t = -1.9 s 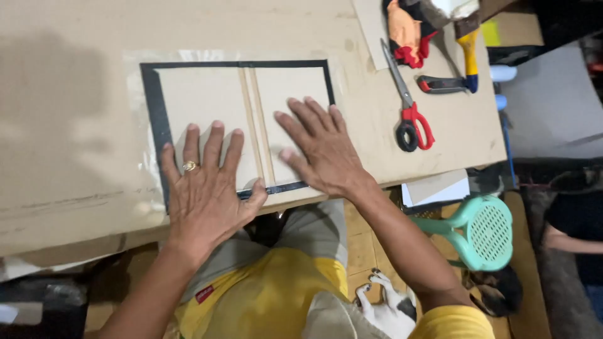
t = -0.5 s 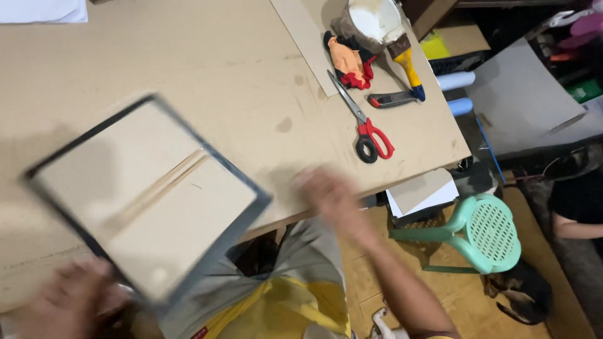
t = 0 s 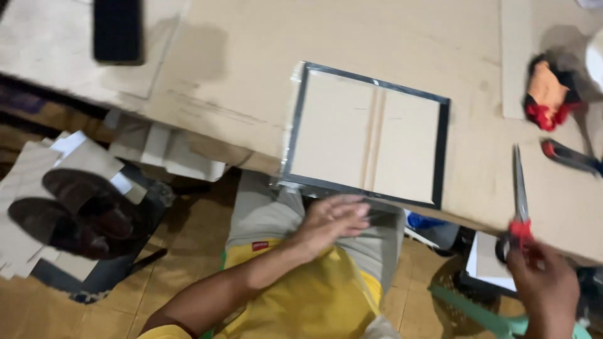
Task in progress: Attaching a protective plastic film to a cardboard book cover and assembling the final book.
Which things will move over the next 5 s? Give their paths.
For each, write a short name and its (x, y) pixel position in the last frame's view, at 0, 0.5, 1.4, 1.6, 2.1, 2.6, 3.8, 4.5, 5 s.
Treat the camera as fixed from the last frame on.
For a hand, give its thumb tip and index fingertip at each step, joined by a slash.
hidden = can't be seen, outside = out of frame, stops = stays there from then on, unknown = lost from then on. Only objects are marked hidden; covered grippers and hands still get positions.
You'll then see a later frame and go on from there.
black-edged cardboard book cover with plastic film: (369, 137) (368, 142) (368, 143) (370, 144) (375, 146) (380, 154) (378, 157) (374, 153) (340, 152)
red and black handled scissors: (520, 221) (376, 290) (316, 252) (385, 291) (410, 295) (400, 295) (383, 276) (377, 275) (492, 309)
left hand: (360, 211)/(361, 197) (279, 191)/(285, 191) (276, 191)/(284, 197) (268, 198)/(278, 214) (351, 208)/(345, 219) (353, 203)/(352, 218) (417, 228)/(405, 246) (451, 235)/(438, 227) (360, 222)/(352, 236)
right hand: (510, 239)/(513, 249) (384, 309)/(372, 314) (327, 282)/(321, 278) (386, 306)/(380, 303) (405, 328)/(387, 307) (395, 322)/(375, 305) (377, 298)/(358, 286) (366, 289)/(358, 292) (476, 328)/(488, 324)

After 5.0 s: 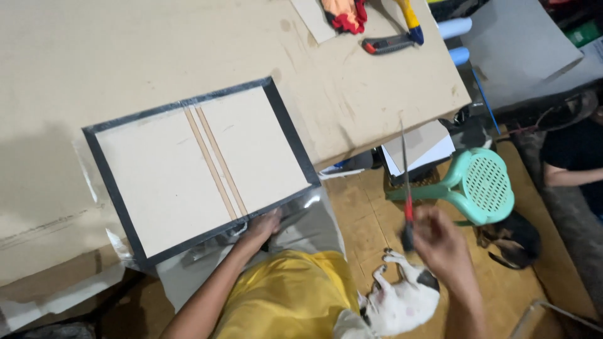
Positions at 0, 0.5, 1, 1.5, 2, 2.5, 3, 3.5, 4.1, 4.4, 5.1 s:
black-edged cardboard book cover with plastic film: (209, 165) (220, 153) (218, 161) (223, 161) (217, 158) (205, 155) (204, 124) (208, 128) (202, 124) stops
red and black handled scissors: (408, 202) (353, 72) stops
yellow and blue handled glue brush: (407, 11) (407, 11) (407, 11) (407, 11) (407, 11) (407, 11) (407, 11) outside (307, 122) (289, 224) (200, 197)
left hand: (278, 207)/(282, 223) (239, 232)/(247, 237) (243, 202)/(232, 204) (106, 276)/(133, 272) (113, 260)/(83, 289) (131, 228)/(96, 234) (128, 189)/(87, 195) (147, 177)/(119, 162) (238, 176)/(224, 144) (240, 179)/(226, 144) (216, 158)/(222, 143)
right hand: (403, 231)/(409, 220) (356, 98)/(351, 85) (345, 127)/(340, 123) (321, 165)/(319, 172) (313, 167)/(317, 163) (312, 158)/(321, 143) (306, 136)/(311, 123) (404, 2)/(390, 2) (342, 157)/(338, 150) (306, 220)/(318, 232) (281, 210)/(280, 218)

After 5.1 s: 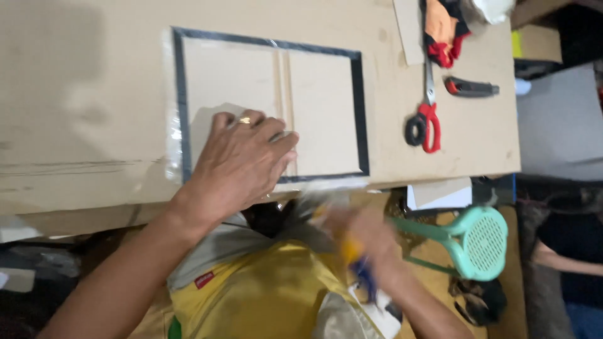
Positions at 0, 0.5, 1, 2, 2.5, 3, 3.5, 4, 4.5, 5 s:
black-edged cardboard book cover with plastic film: (278, 110) (278, 110) (278, 110) (278, 110) (278, 110) (278, 110) (278, 110) (268, 98) (267, 91) (267, 91)
yellow and blue handled glue brush: (351, 247) (309, 240) (250, 257) (272, 255) (389, 251) (298, 279) (503, 59) (498, 54) stops
left hand: (285, 155)/(292, 140) (232, 148)/(288, 134) (256, 165)/(265, 110) (258, 158)/(268, 105) (302, 157)/(274, 88) (300, 157)/(271, 92) (292, 193)/(294, 187) (285, 164)/(279, 164) (314, 78)/(318, 55) (371, 66)/(350, 24)
right hand: (340, 234)/(332, 239) (306, 237)/(297, 220) (244, 251)/(240, 246) (249, 266)/(236, 265) (378, 218)/(384, 209) (313, 282)/(284, 281) (511, 56)/(504, 52) (395, 130)/(391, 106) (311, 160)/(301, 112) (306, 122)/(298, 91)

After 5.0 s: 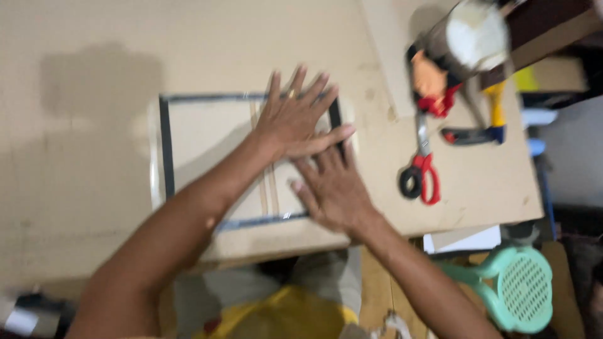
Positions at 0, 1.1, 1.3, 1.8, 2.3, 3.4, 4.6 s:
left hand: (353, 131)/(336, 88) (254, 123)/(235, 76) (239, 134)/(215, 84) (233, 136)/(213, 91) (218, 130)/(212, 99) (208, 134)/(210, 103) (272, 225)/(253, 148)
right hand: (296, 183)/(290, 151) (252, 188)/(255, 150) (228, 229)/(226, 171) (221, 229)/(223, 169) (191, 226)/(210, 163) (178, 201)/(185, 170) (258, 227)/(246, 184)

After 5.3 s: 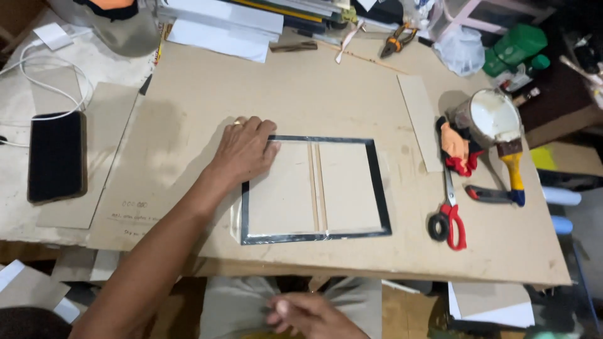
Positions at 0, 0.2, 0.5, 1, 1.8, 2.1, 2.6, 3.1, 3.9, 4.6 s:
black-edged cardboard book cover with plastic film: (316, 188) (315, 208) (316, 185) (313, 183) (315, 180) (314, 179) (313, 179) (317, 178) (320, 180) (323, 178)
left hand: (273, 145)/(271, 133) (259, 195)/(253, 177) (280, 241)/(256, 201) (310, 281)/(265, 213) (285, 285)/(271, 243) (281, 283)/(271, 241) (290, 278)/(265, 228) (293, 203)/(265, 167) (298, 159)/(272, 120) (301, 161)/(282, 128)
right hand: (287, 298)/(278, 305) (312, 287)/(307, 288) (376, 237)/(372, 233) (343, 252)/(377, 220) (336, 265)/(378, 231) (329, 274)/(350, 234) (341, 254)/(373, 221) (352, 196)/(381, 172) (347, 152)/(378, 134) (359, 170)/(362, 148)

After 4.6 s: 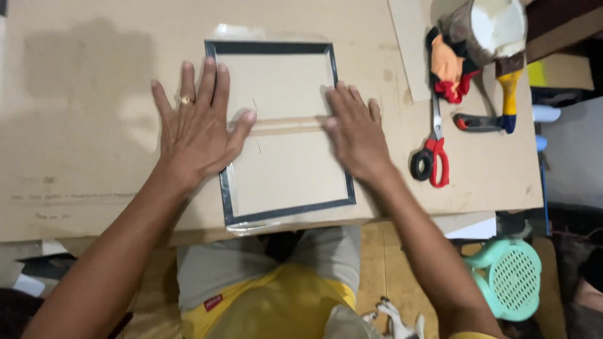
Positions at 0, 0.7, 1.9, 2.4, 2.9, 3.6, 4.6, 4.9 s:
black-edged cardboard book cover with plastic film: (285, 127) (282, 135) (272, 134) stops
yellow and blue handled glue brush: (510, 89) (504, 89) (304, 285) (278, 276) (250, 291) outside (302, 307) outside
left hand: (252, 108)/(221, 63) (301, 160)/(294, 135) (303, 156)/(292, 128) (303, 152)/(289, 127) (303, 157)/(289, 130) (304, 161)/(294, 131) (298, 156)/(288, 127) (295, 157)/(286, 133)
right hand: (327, 114)/(330, 84) (523, 79)/(520, 88) (303, 284)/(299, 276) (247, 331)/(251, 307) (240, 314)/(237, 311) (255, 279)/(249, 263) (322, 285)/(316, 280) (243, 337)/(238, 319)

